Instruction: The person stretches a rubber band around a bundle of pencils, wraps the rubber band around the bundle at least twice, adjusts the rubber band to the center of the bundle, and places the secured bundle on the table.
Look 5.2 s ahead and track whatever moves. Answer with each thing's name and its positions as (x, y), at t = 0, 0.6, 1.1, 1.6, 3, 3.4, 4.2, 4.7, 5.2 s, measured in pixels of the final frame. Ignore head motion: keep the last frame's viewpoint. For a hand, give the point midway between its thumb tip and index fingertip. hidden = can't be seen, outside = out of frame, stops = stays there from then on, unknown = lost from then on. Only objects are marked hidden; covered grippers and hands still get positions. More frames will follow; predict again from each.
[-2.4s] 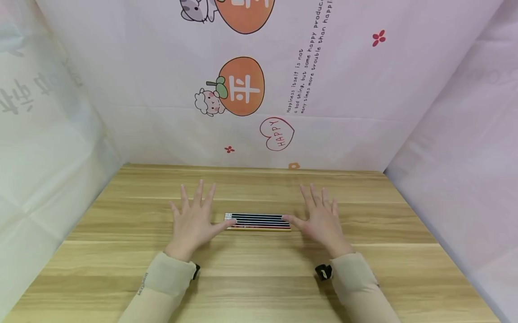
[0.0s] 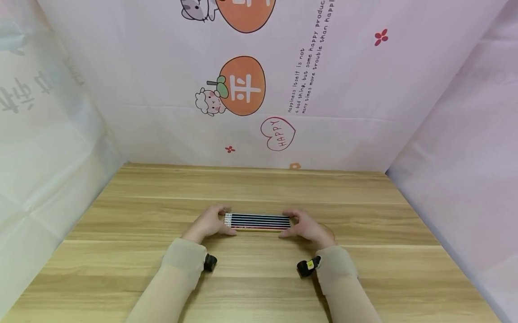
left hand: (240, 220) (239, 225) (238, 226) (238, 230) (239, 232) (238, 227) (243, 215) (249, 213) (253, 214)

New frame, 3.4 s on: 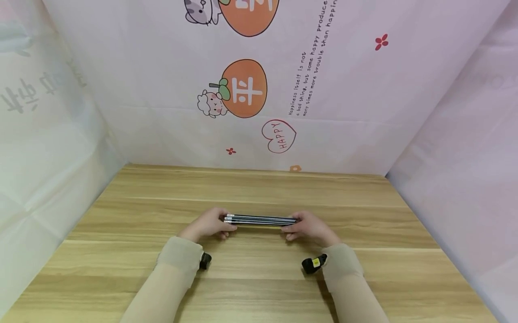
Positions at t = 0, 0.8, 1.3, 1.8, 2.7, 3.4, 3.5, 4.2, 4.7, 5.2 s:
tan rubber band: hidden hidden hidden hidden hidden (323, 233) (323, 234) (320, 228) (314, 217) (310, 213)
left hand: (238, 228) (243, 216) (250, 214) (253, 216) (254, 216) (255, 216) (255, 216) (254, 214) stops
right hand: (288, 226) (291, 216) (286, 216) (287, 215) (304, 214) (324, 227) (325, 230) (322, 221) (319, 207) (315, 204)

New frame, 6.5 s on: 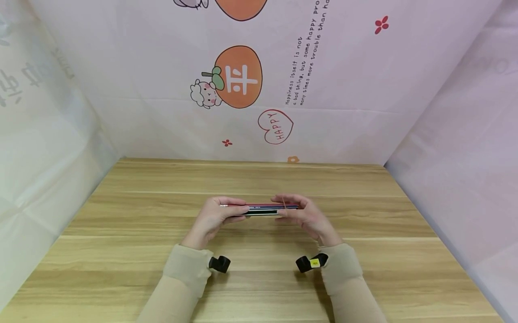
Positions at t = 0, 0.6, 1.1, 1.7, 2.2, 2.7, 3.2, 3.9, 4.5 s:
bundle of striped pencils: (258, 209) (259, 210) (258, 209) (258, 207) (260, 203) (269, 211) (268, 204) (261, 196) (260, 196)
tan rubber band: (285, 205) (283, 205) (281, 207) (281, 205) (282, 203) (291, 212) (289, 202) (286, 191) (292, 191)
left hand: (252, 207) (252, 208) (251, 206) (250, 204) (250, 201) (258, 208) (257, 202) (248, 196) (245, 195)
right hand: (282, 205) (281, 207) (279, 210) (281, 209) (278, 207) (283, 196) (289, 189) (302, 182) (303, 181)

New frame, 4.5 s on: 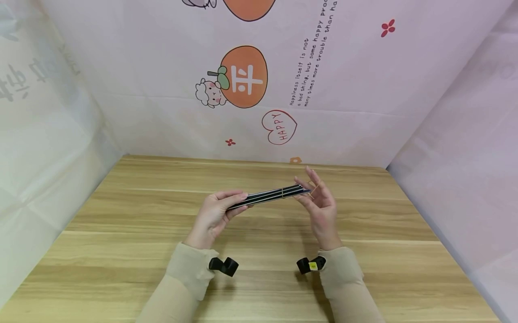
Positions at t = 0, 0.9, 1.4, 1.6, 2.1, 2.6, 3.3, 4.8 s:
bundle of striped pencils: (264, 196) (265, 204) (266, 209) (266, 212) (268, 216) (268, 207) (270, 196) (260, 203)
tan rubber band: (296, 191) (290, 199) (290, 205) (288, 209) (287, 216) (287, 206) (285, 191) (279, 201)
left hand: (249, 194) (256, 200) (257, 206) (259, 209) (259, 212) (259, 205) (257, 198) (249, 199)
right hand: (307, 182) (285, 194) (284, 204) (283, 205) (285, 204) (288, 194) (310, 183) (287, 203)

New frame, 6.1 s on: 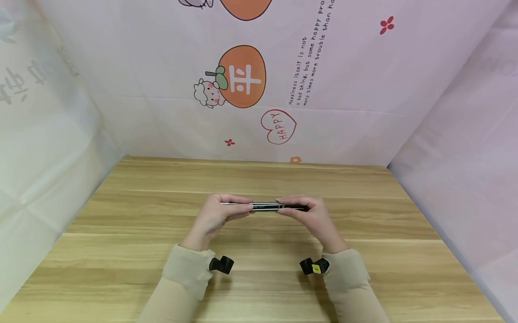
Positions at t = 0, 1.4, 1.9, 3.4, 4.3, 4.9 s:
tan rubber band: (279, 206) (277, 212) (273, 212) (262, 209) (265, 206) (265, 211)
left hand: (257, 206) (263, 208) (263, 209) (248, 195) (243, 201) (242, 206)
right hand: (284, 207) (276, 214) (272, 215) (284, 204) (289, 203) (293, 209)

